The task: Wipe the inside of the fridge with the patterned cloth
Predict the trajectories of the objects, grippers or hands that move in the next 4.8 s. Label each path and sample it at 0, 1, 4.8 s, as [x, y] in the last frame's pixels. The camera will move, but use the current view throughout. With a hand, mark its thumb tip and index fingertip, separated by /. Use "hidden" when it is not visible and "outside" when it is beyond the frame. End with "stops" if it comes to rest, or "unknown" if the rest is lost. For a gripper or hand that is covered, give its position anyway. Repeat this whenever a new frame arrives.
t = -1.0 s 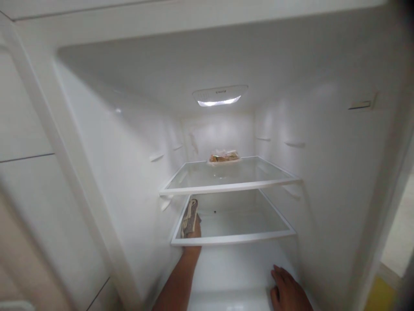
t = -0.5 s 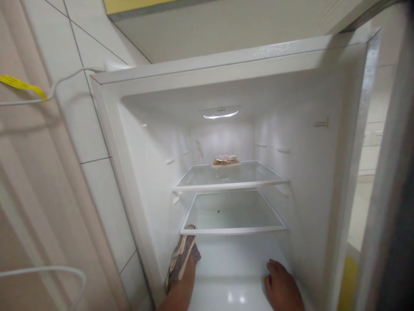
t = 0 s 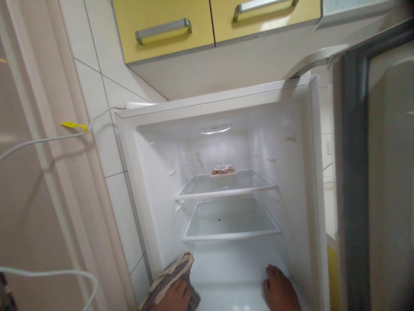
patterned brown and cream cloth: [172, 281] [203, 238] [205, 217]
left hand: [183, 292]/[192, 291] [217, 242]/[210, 224] [192, 217]/[204, 209]
right hand: [270, 280]/[266, 269] [270, 281]/[266, 268] [272, 248]/[265, 230]

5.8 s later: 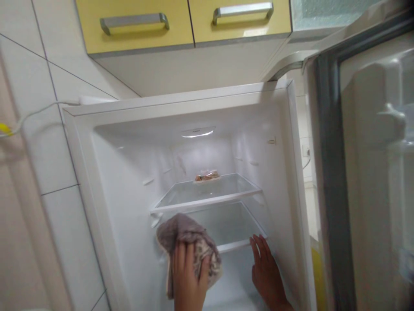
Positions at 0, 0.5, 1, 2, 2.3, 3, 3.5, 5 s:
patterned brown and cream cloth: [195, 264] [205, 246] [204, 239] [226, 225] [239, 223] [184, 235] [200, 222] [189, 242]
right hand: [262, 263]/[250, 239] [244, 254]/[236, 237] [193, 248]/[199, 232] [216, 229]/[220, 218] [229, 231]/[232, 222] [173, 248]/[172, 238] [191, 226]/[194, 217] [181, 252]/[178, 243]

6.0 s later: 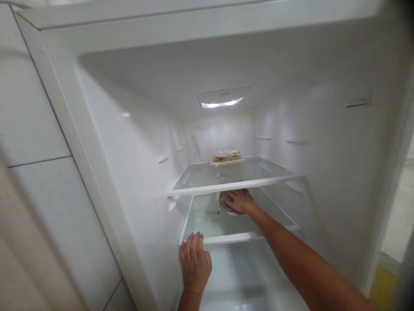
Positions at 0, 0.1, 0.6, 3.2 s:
patterned brown and cream cloth: [233, 201] [247, 200] [265, 215] hidden
right hand: [225, 201]/[227, 194] [237, 200]/[239, 194] [256, 229]/[258, 211] unknown

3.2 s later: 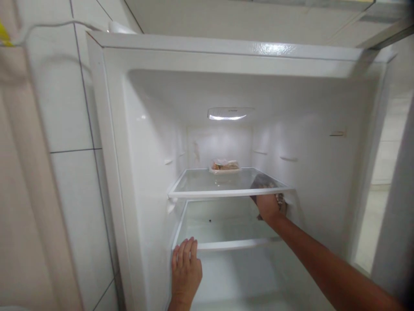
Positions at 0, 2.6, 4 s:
patterned brown and cream cloth: hidden [272, 201] [257, 185]

